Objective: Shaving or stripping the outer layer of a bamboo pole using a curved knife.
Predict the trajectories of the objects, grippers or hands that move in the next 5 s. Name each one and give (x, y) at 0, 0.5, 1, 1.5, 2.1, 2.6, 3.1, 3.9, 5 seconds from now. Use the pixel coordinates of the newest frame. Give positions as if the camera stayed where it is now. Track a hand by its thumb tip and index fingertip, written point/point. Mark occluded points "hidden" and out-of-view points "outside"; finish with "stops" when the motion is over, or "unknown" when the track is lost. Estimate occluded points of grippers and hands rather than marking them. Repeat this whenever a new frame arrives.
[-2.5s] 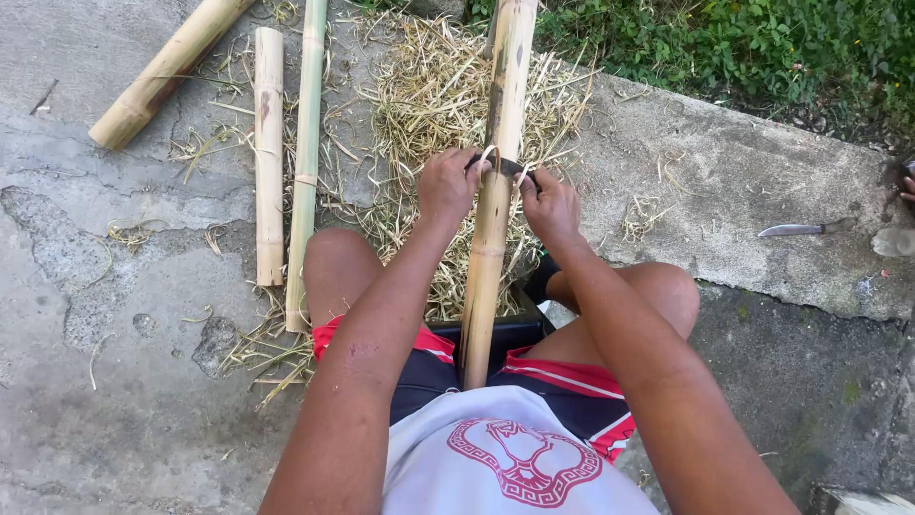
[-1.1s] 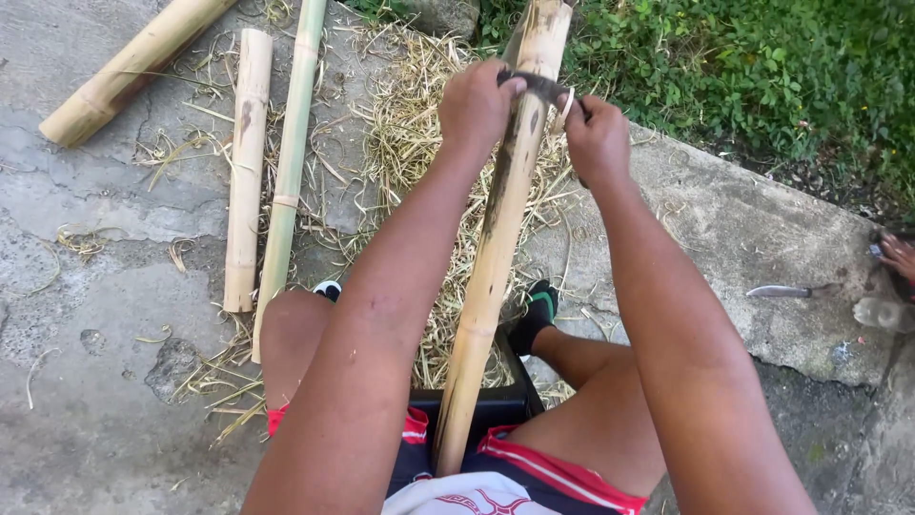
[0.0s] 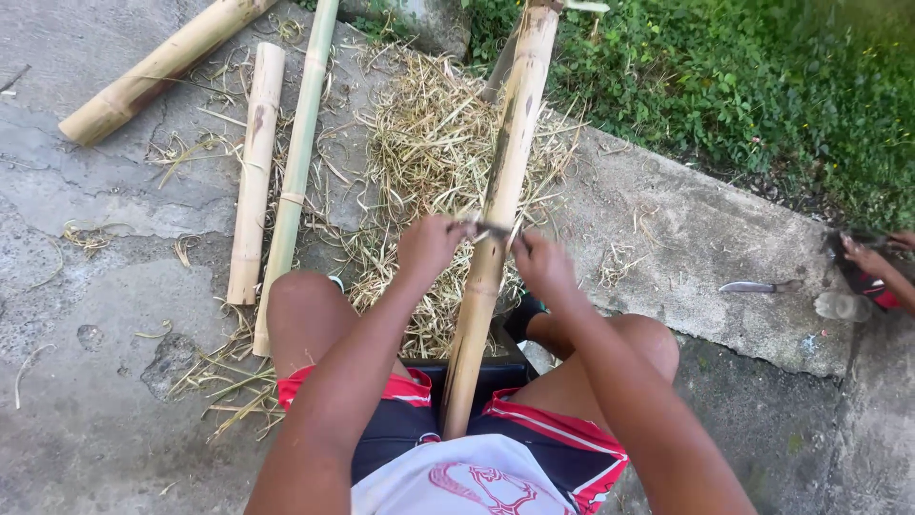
pale bamboo pole with dark streaks: (499, 217) (499, 217) (499, 217) (499, 217) (499, 217) (499, 217) (489, 220) (488, 210) (477, 226)
curved knife with black handle: (502, 233) (521, 132) (536, 48) (527, 106) (509, 220) (489, 330) (581, 293) (554, 297) (536, 244)
left hand: (467, 230)/(460, 241) (490, 126)/(481, 138) (504, 37)/(493, 39) (494, 96)/(483, 96) (479, 210)/(466, 208) (452, 326)/(438, 321) (489, 314)/(497, 325) (505, 319)/(474, 311) (516, 270)/(466, 220)
right hand: (514, 245)/(525, 245) (536, 139)/(542, 161) (554, 54)/(557, 78) (538, 112)/(543, 125) (517, 228)/(529, 238) (504, 338)/(515, 344) (587, 313)/(573, 322) (575, 309)/(546, 323) (548, 262)/(533, 275)

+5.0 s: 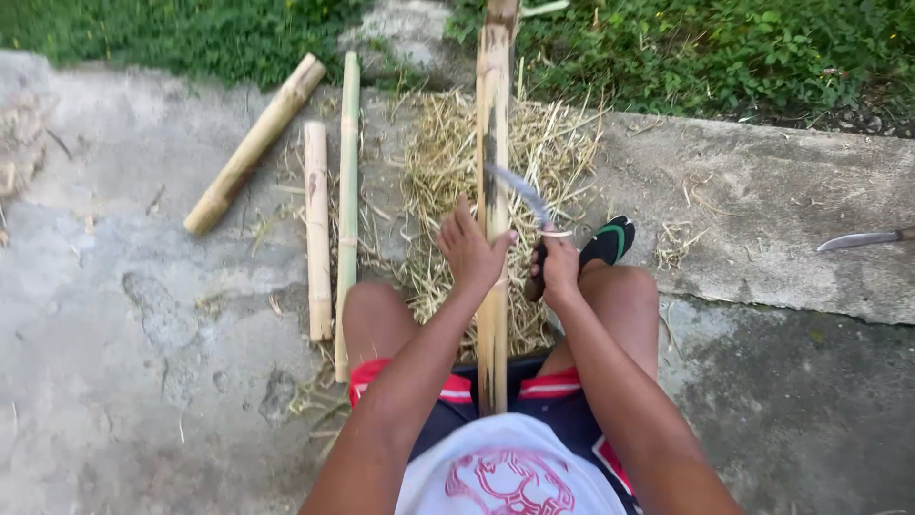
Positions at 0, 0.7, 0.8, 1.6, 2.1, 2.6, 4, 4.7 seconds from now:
curved knife with black handle: (538, 209) (529, 64) (530, 58) (521, 116) (519, 153) (517, 245) (499, 62) (501, 130)
left hand: (515, 234)/(460, 198) (503, 41)/(486, 33) (505, 35)/(489, 28) (487, 92)/(478, 92) (485, 138)/(477, 141) (483, 232)/(478, 227) (461, 44)/(464, 76) (465, 111)/(465, 142)
right hand: (553, 223)/(543, 240) (532, 70)/(530, 90) (534, 61)/(529, 78) (526, 118)/(524, 131) (523, 156)/(528, 172) (524, 249)/(531, 256) (504, 65)/(515, 84) (505, 131)/(516, 148)

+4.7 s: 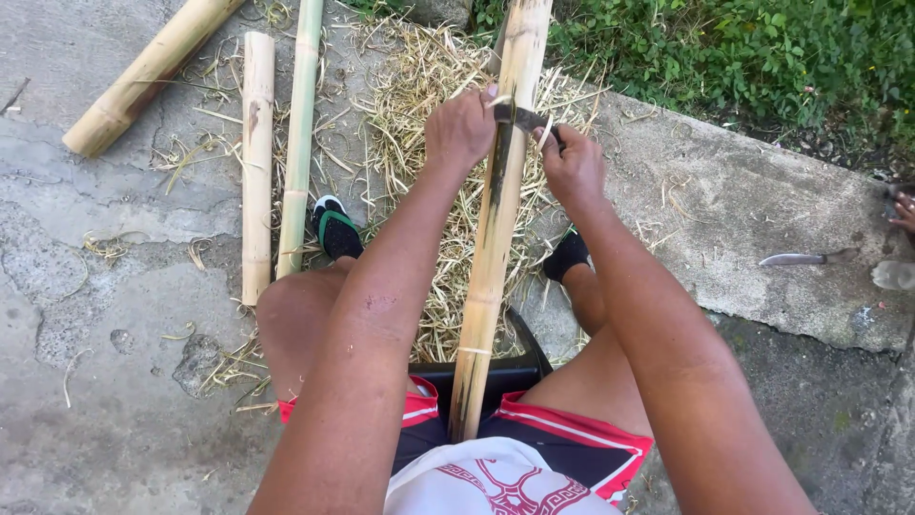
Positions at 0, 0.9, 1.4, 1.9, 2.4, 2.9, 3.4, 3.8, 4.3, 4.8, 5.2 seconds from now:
curved knife with black handle: (530, 122) (500, 306) (519, 126) (520, 31) (519, 99) (499, 209) (494, 303) (512, 148) (514, 19) (510, 85) (501, 162)
left hand: (491, 86)/(481, 122) (467, 282)/(459, 313) (480, 100)/(478, 114) (472, 3)/(477, 45) (473, 69)/(472, 108) (459, 182)/(460, 208) (451, 285)/(456, 304) (467, 126)/(475, 151) (469, 0)/(478, 42) (467, 58)/(467, 89) (468, 139)/(470, 171)
right hand: (540, 129)/(545, 148) (513, 320)/(517, 318) (535, 137)/(544, 157) (531, 34)/(546, 65) (522, 107)/(540, 131) (507, 223)/(522, 234) (505, 314)/(523, 316) (525, 155)/(545, 169) (517, 24)/(540, 46) (503, 93)/(522, 106) (500, 176)/(514, 175)

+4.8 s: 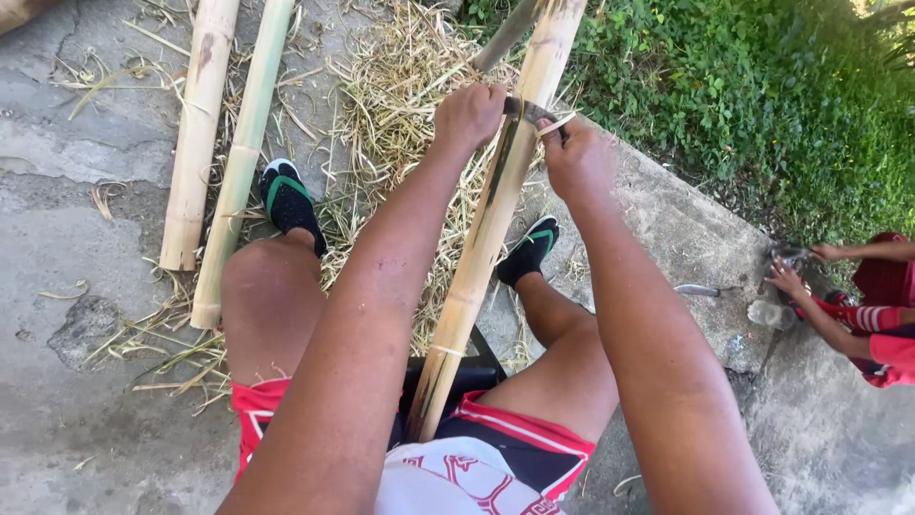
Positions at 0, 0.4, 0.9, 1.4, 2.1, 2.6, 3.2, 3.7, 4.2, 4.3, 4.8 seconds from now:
pale bamboo pole with dark streaks: (492, 222) (492, 222) (492, 222) (484, 239) (473, 168) (483, 155) (433, 264) (441, 274) (459, 252) (460, 247) (465, 256)
curved knife with black handle: (538, 114) (516, 187) (495, 298) (516, 317) (594, 275) (593, 288) (580, 272) (565, 293) (563, 295) (560, 294) (533, 292)
left hand: (496, 79)/(485, 108) (482, 157)/(476, 189) (458, 268)/(453, 289) (444, 297)/(411, 277) (440, 288)/(432, 292) (466, 251)/(442, 229) (472, 304)/(452, 290) (472, 405)/(439, 369) (488, 395)/(453, 359) (487, 382)/(453, 349) (496, 398)/(464, 347)
right hand: (541, 122)/(552, 137) (524, 200)/(533, 202) (503, 317)/(513, 315) (529, 329)/(526, 344) (617, 295)/(576, 301) (610, 305)/(574, 311) (576, 290)/(561, 291) (561, 304)/(550, 311) (555, 309)/(546, 314) (553, 311)/(543, 315) (544, 308)/(528, 324)

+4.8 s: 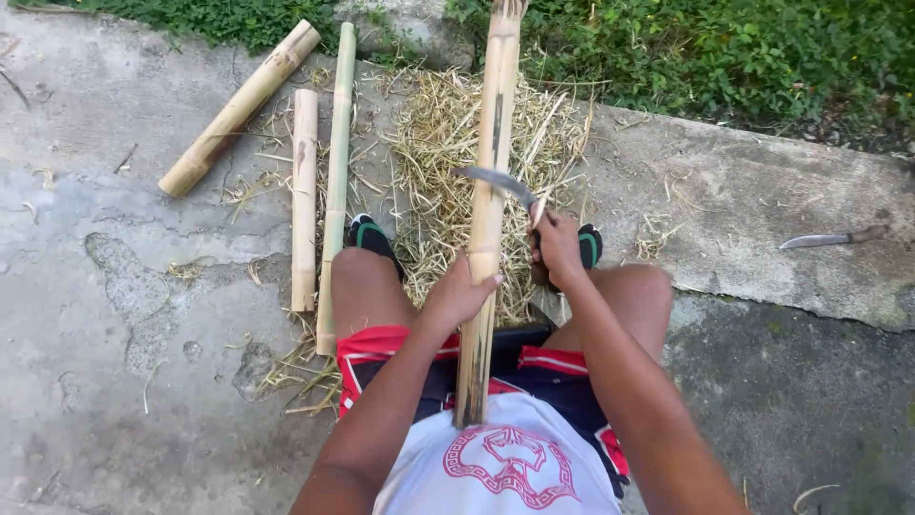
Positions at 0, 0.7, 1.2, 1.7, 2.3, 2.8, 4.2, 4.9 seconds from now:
curved knife with black handle: (523, 195) (512, 56) (514, 93) (512, 149) (502, 255) (498, 127) (482, 236) (499, 57)
left hand: (501, 275)/(476, 253) (483, 38)/(478, 48) (486, 69)/(477, 80) (479, 130)/(470, 145) (464, 242)/(458, 252) (460, 116)/(457, 133) (438, 229)/(430, 247) (465, 52)/(462, 63)
right hand: (537, 205)/(531, 227) (522, 62)/(524, 87) (522, 97)/(523, 119) (520, 157)/(521, 175) (515, 262)/(519, 273) (507, 133)/(519, 157) (500, 231)/(509, 247) (514, 62)/(521, 83)

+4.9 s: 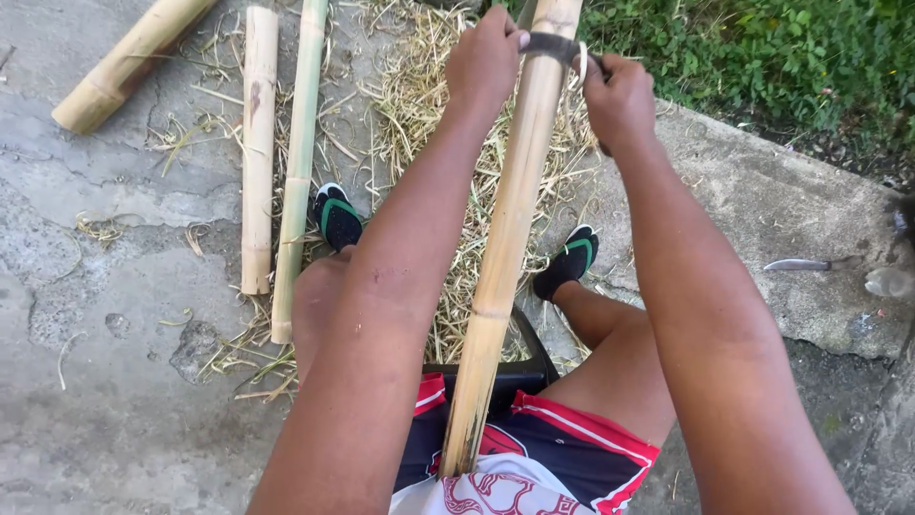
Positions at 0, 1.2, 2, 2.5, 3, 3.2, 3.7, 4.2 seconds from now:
curved knife with black handle: (563, 50) (514, 361) (564, 207) (556, 59) (561, 51) (560, 81) (549, 156) (512, 336)
left hand: (520, 33)/(511, 46) (464, 338)/(461, 330) (527, 311)/(480, 264) (518, 35)/(500, 48) (518, 24)/(499, 44) (515, 57)/(497, 78) (505, 132)/(487, 152) (467, 329)/(457, 339)
right hand: (582, 64)/(582, 90) (530, 362)/(533, 379) (583, 230)/(574, 252) (571, 68)/(570, 97) (575, 59)/(579, 86) (569, 91)/(571, 117) (557, 167)/(563, 181) (522, 340)/(525, 341)

